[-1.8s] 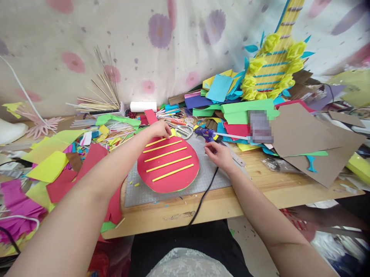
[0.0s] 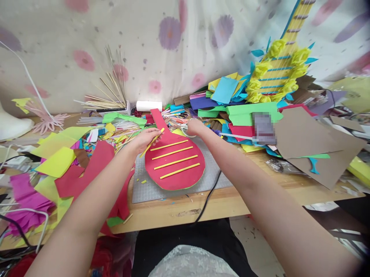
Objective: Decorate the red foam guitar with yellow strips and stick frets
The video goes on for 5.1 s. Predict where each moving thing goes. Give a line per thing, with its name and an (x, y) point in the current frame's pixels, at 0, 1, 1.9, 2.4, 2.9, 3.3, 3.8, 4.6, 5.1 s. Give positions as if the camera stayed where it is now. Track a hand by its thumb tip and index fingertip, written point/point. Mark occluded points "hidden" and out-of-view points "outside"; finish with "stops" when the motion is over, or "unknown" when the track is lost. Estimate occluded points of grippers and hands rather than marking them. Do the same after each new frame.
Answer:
thin yellow foam strip: (152, 143) (153, 134) (154, 130) (150, 129) (148, 128) (144, 130) (143, 128) (147, 131) (147, 130)
white-handled scissors: (184, 130) (170, 136) (170, 131) (167, 131) (165, 130) (162, 130) (162, 127) (167, 129) (172, 122)
left hand: (163, 132)/(161, 134) (160, 130)/(158, 133) (158, 127)/(159, 134) (157, 127)/(156, 133) (154, 126)/(154, 135) (151, 124)/(150, 132) (150, 121)/(148, 129) (156, 125)/(154, 129) (156, 125)/(156, 128)
right hand: (182, 131)/(185, 129) (164, 144)/(169, 137) (169, 132)/(170, 130) (166, 132)/(169, 132) (164, 132)/(165, 131) (161, 133)/(162, 131) (161, 132)/(162, 129) (166, 133)/(170, 134) (171, 124)/(174, 122)

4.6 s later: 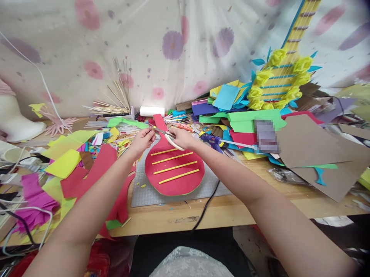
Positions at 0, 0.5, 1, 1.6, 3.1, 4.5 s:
thin yellow foam strip: (148, 136) (149, 136) (139, 138) (158, 138) stops
white-handled scissors: (167, 135) (173, 127) (166, 132) hidden (178, 141) (183, 141)
left hand: (157, 131)/(155, 135) (157, 130)/(157, 134) (145, 130)/(149, 133) (171, 138)/(168, 133) (168, 139)/(163, 136) (168, 137)/(167, 137)
right hand: (167, 139)/(170, 139) (172, 130)/(175, 128) (163, 133)/(167, 133) unknown

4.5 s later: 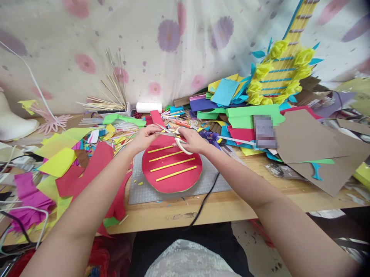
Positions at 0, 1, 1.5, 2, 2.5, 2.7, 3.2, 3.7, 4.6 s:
thin yellow foam strip: (152, 134) (146, 140) (145, 135) (160, 140) (166, 137) (168, 134) (165, 140) stops
white-handled scissors: (176, 138) (184, 130) stops
left hand: (165, 135)/(164, 134) (161, 130)/(161, 128) (156, 124)/(153, 119) (178, 129)/(171, 118) (172, 136)/(170, 135) (172, 135)/(170, 133) (168, 141)/(169, 140) stops
right hand: (173, 144)/(178, 138) (182, 131)/(187, 129) (183, 130)/(182, 124) (172, 124)/(173, 125) (175, 121)/(180, 125) (179, 120)/(179, 122) (214, 158)/(214, 162) (209, 147)/(211, 143) (213, 146)/(223, 146)

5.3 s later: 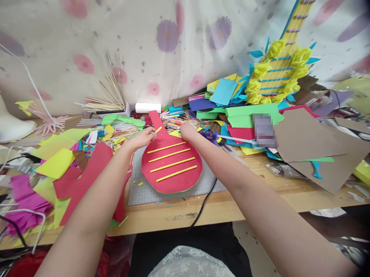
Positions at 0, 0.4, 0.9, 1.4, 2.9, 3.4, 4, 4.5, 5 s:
white-handled scissors: (177, 128) (177, 128) (180, 131) (168, 138) (163, 137) (164, 137) (167, 136) (166, 135) (163, 134)
left hand: (156, 134)/(157, 135) (155, 133)/(156, 137) (155, 131)/(156, 135) (159, 135)/(157, 139) (152, 135)/(152, 141) (152, 133)/(152, 139) (155, 134)/(153, 142) (155, 133)/(155, 140) (153, 130)/(152, 137)
right hand: (183, 132)/(181, 130) (183, 133)/(182, 133) (176, 134)/(181, 126) (165, 146)/(170, 140) (163, 137)/(163, 134) (163, 138)/(166, 137) (166, 138)/(167, 136) (167, 137)/(167, 134) (164, 136)/(166, 133)

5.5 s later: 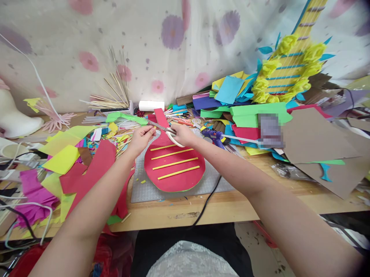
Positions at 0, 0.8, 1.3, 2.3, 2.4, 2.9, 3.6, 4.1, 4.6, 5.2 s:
thin yellow foam strip: (147, 133) (146, 136) (150, 135) (152, 134) (153, 133) (157, 130) (167, 139) stops
white-handled scissors: (168, 132) (166, 135) (168, 134) (174, 135) (174, 133) (181, 122) (185, 126) stops
left hand: (157, 129)/(156, 135) (157, 131)/(157, 138) (159, 130)/(159, 135) (163, 128)/(164, 134) (164, 127)/(165, 133) (169, 125)/(170, 123) (174, 138)/(177, 137) stops
right hand: (167, 134)/(171, 135) (167, 136)/(168, 134) (169, 137)/(171, 136) (174, 137)/(176, 136) (173, 137)/(176, 136) (183, 127)/(184, 125) (200, 143)/(198, 144) (214, 143)/(226, 149) (211, 143)/(215, 142) (211, 142)/(215, 143)

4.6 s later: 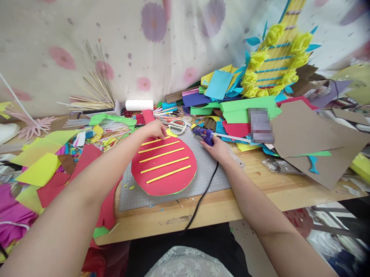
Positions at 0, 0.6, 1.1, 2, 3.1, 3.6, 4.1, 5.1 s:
thin yellow foam strip: (155, 141) (156, 140) (157, 140) (148, 138) (143, 137) (143, 138) (145, 139) (145, 143)
purple hot glue gun: (204, 135) (204, 134) (204, 135) (175, 138) hidden hidden (163, 133) hidden
left hand: (165, 140)/(167, 138) (165, 139)/(168, 137) (166, 139)/(168, 137) (149, 129)/(149, 126) (141, 130)/(141, 127) (142, 130)/(142, 127) (145, 131)/(146, 128) (147, 133)/(148, 130)
right hand: (201, 141)/(207, 141) (202, 141)/(206, 141) (202, 141)/(206, 141) (178, 144)/(183, 147) unknown

